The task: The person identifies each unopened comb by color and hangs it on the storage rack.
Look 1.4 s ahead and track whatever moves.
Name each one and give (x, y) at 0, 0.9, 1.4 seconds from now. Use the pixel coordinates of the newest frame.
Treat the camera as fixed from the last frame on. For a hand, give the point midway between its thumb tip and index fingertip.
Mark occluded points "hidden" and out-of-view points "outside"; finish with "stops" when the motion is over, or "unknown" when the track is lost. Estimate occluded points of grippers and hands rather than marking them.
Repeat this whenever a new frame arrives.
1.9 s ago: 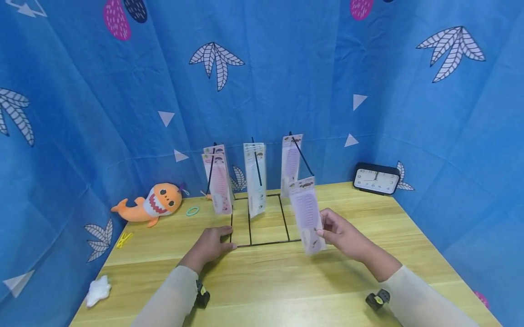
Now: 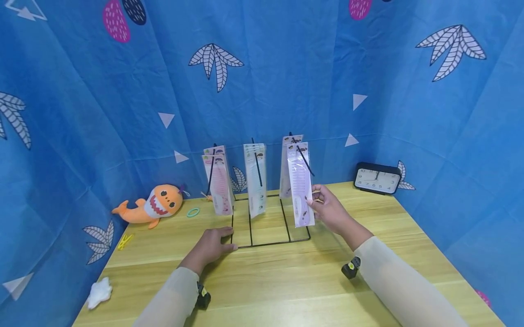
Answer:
right hand: (309, 196) (307, 185) (306, 185)

